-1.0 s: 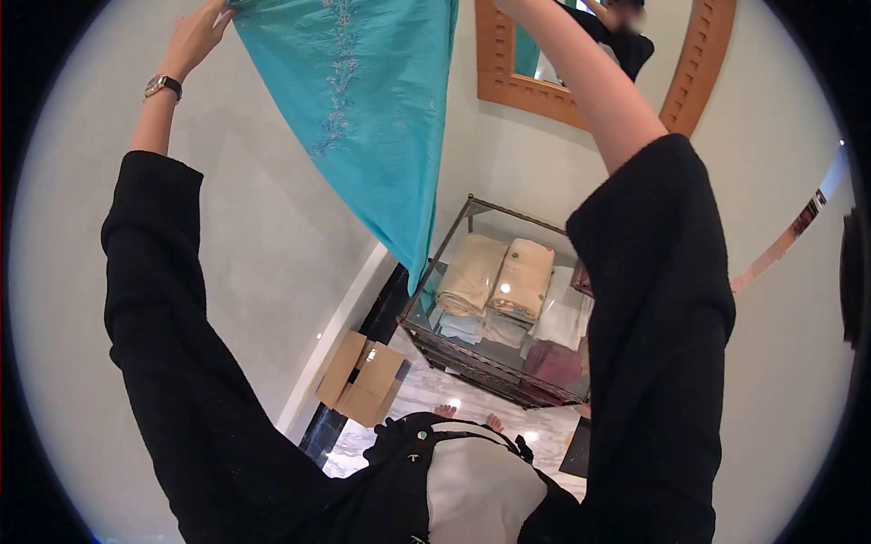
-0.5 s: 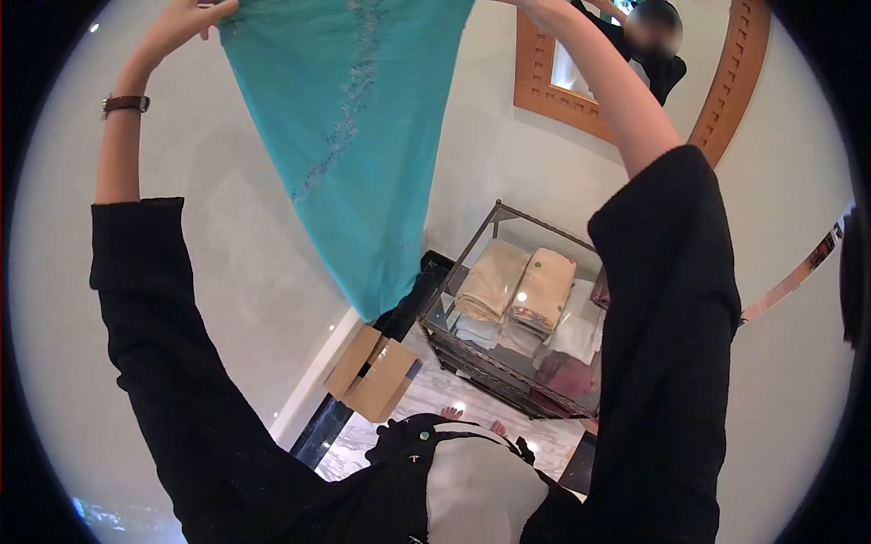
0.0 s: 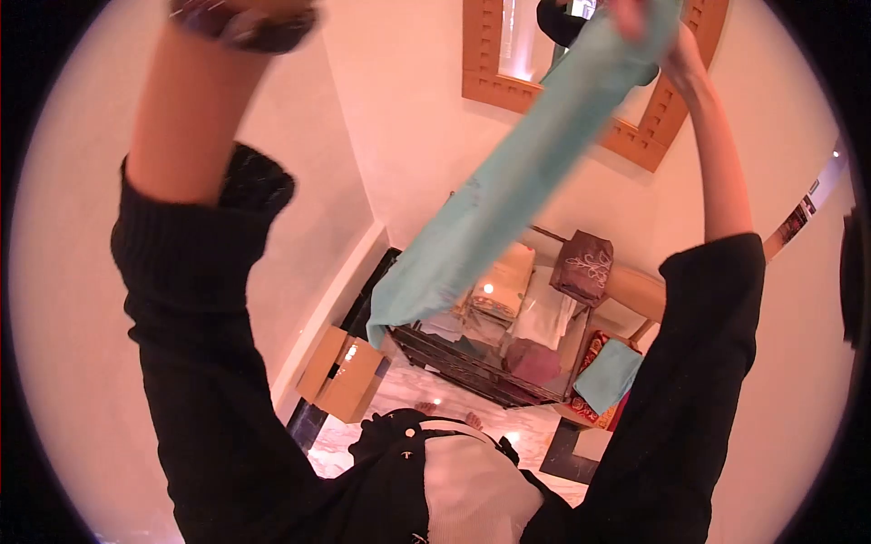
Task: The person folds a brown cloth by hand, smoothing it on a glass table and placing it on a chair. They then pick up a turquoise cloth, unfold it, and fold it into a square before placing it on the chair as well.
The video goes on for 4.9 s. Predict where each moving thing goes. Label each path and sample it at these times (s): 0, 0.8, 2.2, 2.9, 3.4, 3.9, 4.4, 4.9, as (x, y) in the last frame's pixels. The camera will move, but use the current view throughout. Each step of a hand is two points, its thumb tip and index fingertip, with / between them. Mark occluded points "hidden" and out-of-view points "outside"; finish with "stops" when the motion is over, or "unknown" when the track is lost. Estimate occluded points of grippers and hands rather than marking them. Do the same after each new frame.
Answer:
turquoise embroidered cloth: (470, 227) (648, 359) (481, 270) (459, 287) (478, 300) (478, 305) (470, 301) (489, 324)

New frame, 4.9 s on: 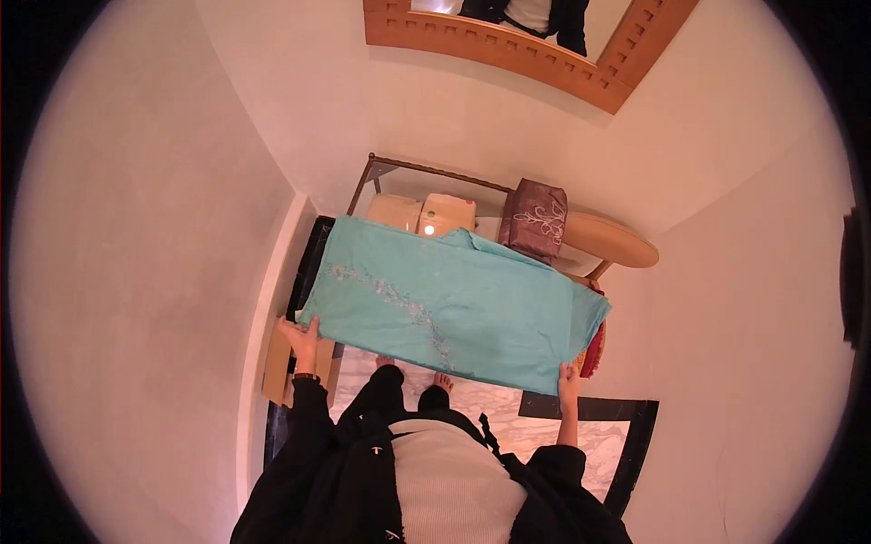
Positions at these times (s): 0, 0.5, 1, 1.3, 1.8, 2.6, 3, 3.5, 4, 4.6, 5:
turquoise embroidered cloth: (446, 303) (458, 306) (429, 299) (410, 280) (399, 288) (397, 287) (394, 287) (392, 289) (396, 290) (472, 279) (421, 269)
left hand: (317, 319)/(292, 315) (327, 326)/(322, 319) (342, 333)/(338, 331) (340, 332)/(340, 334) (326, 299)/(335, 299) (335, 284)/(349, 260) (374, 339)/(377, 305) (376, 350)/(387, 329) (375, 350)/(385, 326) (417, 347)/(424, 307) (391, 323)/(386, 314)
right hand: (562, 363)/(564, 363) (580, 360)/(573, 348) (498, 301)/(505, 260) (349, 314)/(354, 279) (340, 314)/(351, 283) (426, 343)/(425, 318) (452, 335)/(469, 318) (443, 313)/(443, 310) (450, 309)/(450, 302) (498, 247)/(496, 227) (374, 228)/(394, 209)

